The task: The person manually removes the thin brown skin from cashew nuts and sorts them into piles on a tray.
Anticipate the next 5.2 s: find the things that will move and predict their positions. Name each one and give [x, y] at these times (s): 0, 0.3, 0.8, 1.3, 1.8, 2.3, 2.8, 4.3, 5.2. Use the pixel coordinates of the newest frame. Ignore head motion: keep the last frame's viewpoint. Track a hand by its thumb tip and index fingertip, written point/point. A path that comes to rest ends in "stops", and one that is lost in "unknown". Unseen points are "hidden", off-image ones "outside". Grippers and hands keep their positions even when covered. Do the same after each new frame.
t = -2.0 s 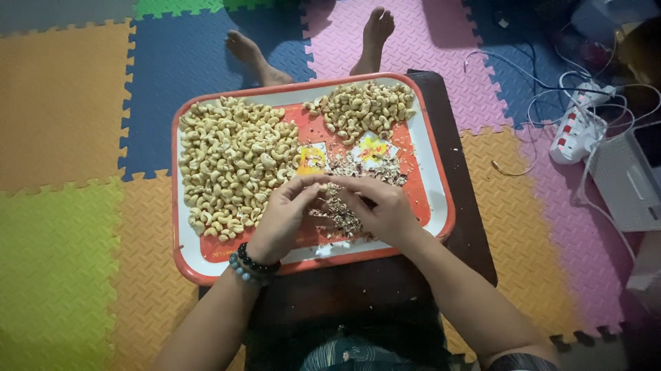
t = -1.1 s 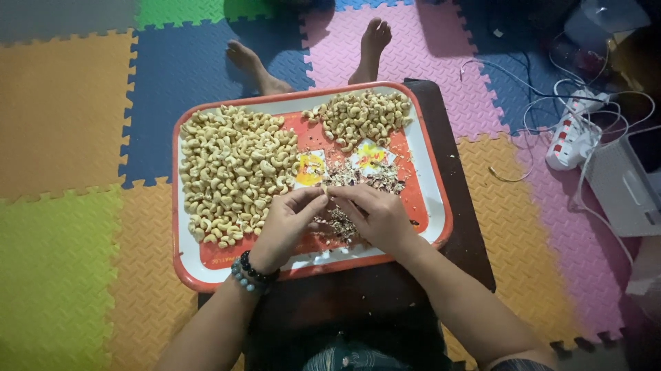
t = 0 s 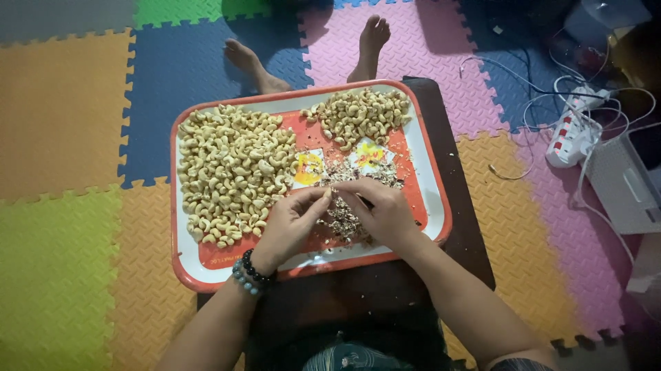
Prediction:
small knife with thin dark handle: [373, 204] [382, 203] [385, 199] [381, 193] [376, 201] [373, 202] [374, 201] [379, 200] [380, 199]
cashew nut: hidden hidden [311, 113] [338, 176] [331, 183] stops
left hand: [328, 197]/[337, 194] [269, 160]/[256, 136] [312, 120]/[306, 118] [338, 185]/[341, 174] [332, 193]/[338, 171] [331, 194]/[339, 177] [331, 199]/[342, 189] [329, 199]/[336, 187] [327, 202]/[334, 189]
right hand: [343, 192]/[336, 186] [347, 189]/[339, 185] [351, 189]/[342, 182] [352, 186]/[344, 168] [345, 196]/[337, 183] [345, 195]/[335, 185] [341, 196]/[332, 191] [344, 195]/[338, 185] [346, 195]/[337, 182]

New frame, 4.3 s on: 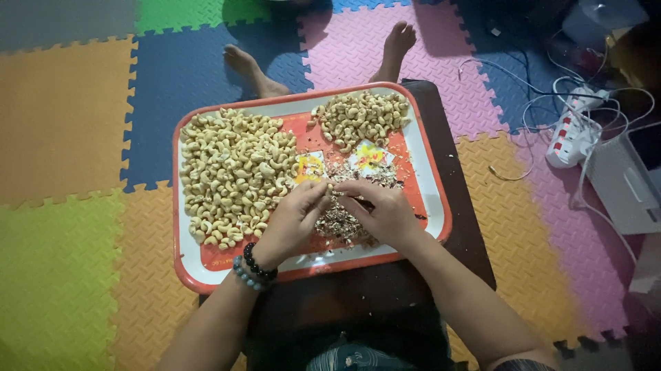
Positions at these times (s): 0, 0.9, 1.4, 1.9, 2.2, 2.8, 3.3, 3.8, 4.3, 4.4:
cashew nut: [329, 187] [329, 187] [328, 189] [327, 193] [326, 185] [329, 191] [322, 182] [315, 176] hidden hidden
left hand: [328, 200]/[334, 189] [325, 204]/[333, 191] [327, 197]/[339, 190] [323, 195]/[333, 196] [325, 191]/[326, 182] [330, 199]/[327, 192] [317, 182]/[316, 172] [309, 176]/[311, 181] [297, 136]/[293, 126] [309, 131]/[308, 125]
right hand: [343, 196]/[336, 186] [344, 197]/[335, 184] [344, 195]/[333, 188] [345, 198]/[333, 191] [347, 195]/[338, 177] [342, 194]/[331, 185] [352, 187]/[343, 173] [351, 187]/[343, 175] stops

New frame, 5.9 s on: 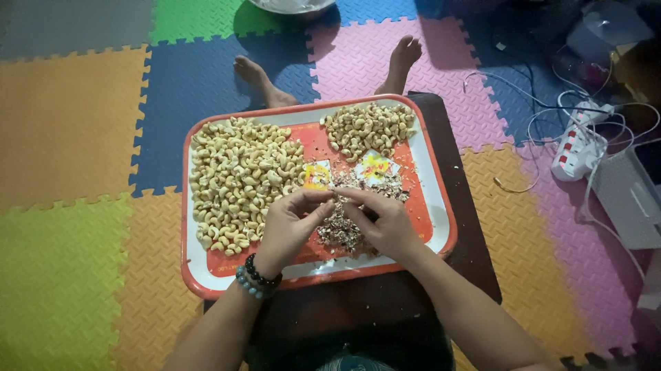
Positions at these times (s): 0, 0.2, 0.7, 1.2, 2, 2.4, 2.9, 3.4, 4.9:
small knife with thin dark handle: [374, 209] [374, 209] [374, 211] [376, 212] [377, 211] [373, 213] [376, 212] [376, 212] [384, 199]
left hand: [335, 206]/[332, 195] [332, 204]/[331, 193] [335, 207]/[330, 198] [339, 206]/[330, 197] [336, 204]/[333, 203] [337, 207]/[332, 201] [335, 202]/[332, 201] [327, 194]/[332, 201] [341, 194]/[338, 187]
right hand: [346, 206]/[337, 191] [348, 204]/[339, 188] [346, 207]/[338, 192] [348, 201]/[340, 193] [348, 202]/[337, 191] [344, 207]/[335, 192] [348, 199]/[339, 193] [350, 200]/[341, 192] [359, 197]/[353, 176]

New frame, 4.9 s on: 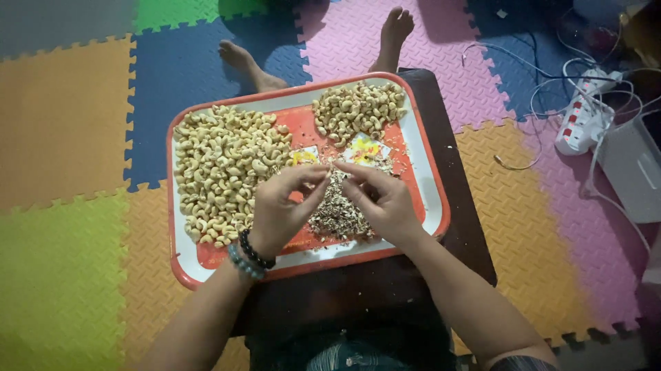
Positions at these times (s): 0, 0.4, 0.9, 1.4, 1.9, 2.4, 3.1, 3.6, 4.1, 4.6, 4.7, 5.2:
small knife with thin dark handle: [372, 187] [365, 197] [365, 199] [364, 196] [364, 198] stops
cashew nut: [329, 172] [324, 186] [324, 187] [324, 191] [322, 186] [325, 194] stops
left hand: [328, 183]/[325, 176] [321, 192]/[320, 188] [320, 194]/[317, 193] [324, 200]/[322, 188] [324, 195]/[317, 187] [328, 204]/[321, 197] [321, 201]/[317, 195] [324, 201]/[317, 200] stops
right hand: [347, 185]/[339, 164] [336, 188]/[325, 174] [337, 193]/[327, 179] [339, 187]/[331, 175] [335, 193]/[325, 180] [338, 189]/[327, 182] [332, 195]/[325, 187] [336, 193]/[324, 183] [334, 196]/[326, 186] [337, 191]/[329, 184] [340, 187]/[331, 178] [337, 189]/[327, 183]

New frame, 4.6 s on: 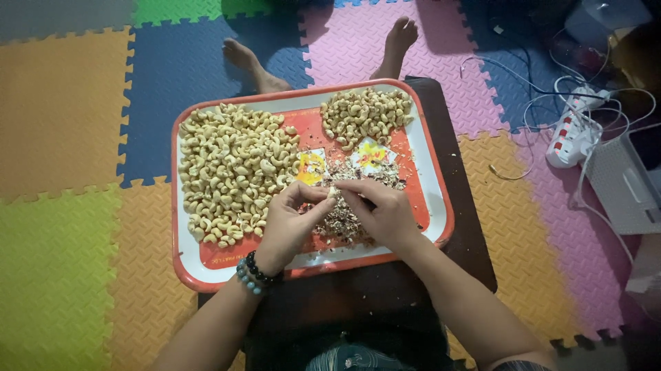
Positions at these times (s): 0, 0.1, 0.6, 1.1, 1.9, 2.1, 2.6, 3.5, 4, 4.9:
small knife with thin dark handle: [374, 203] [376, 200] [376, 202] [377, 202] [375, 204] [373, 205] [375, 205] [373, 204] [373, 204] [393, 194]
left hand: [335, 204]/[326, 201] [335, 204]/[326, 201] [336, 203]/[326, 201] [332, 199]/[330, 189] [335, 201]/[331, 191] [334, 198]/[331, 190] [334, 201]/[333, 193] [321, 192]/[323, 177] [329, 195]/[328, 190] [278, 163]/[271, 150]
right hand: [346, 192]/[338, 185] [349, 187]/[341, 179] [346, 190]/[337, 184] [347, 189]/[338, 183] [344, 194]/[336, 188] [342, 197]/[337, 189] [344, 197]/[338, 191] [344, 199]/[337, 189] [341, 198]/[334, 187] [367, 176]/[357, 168]

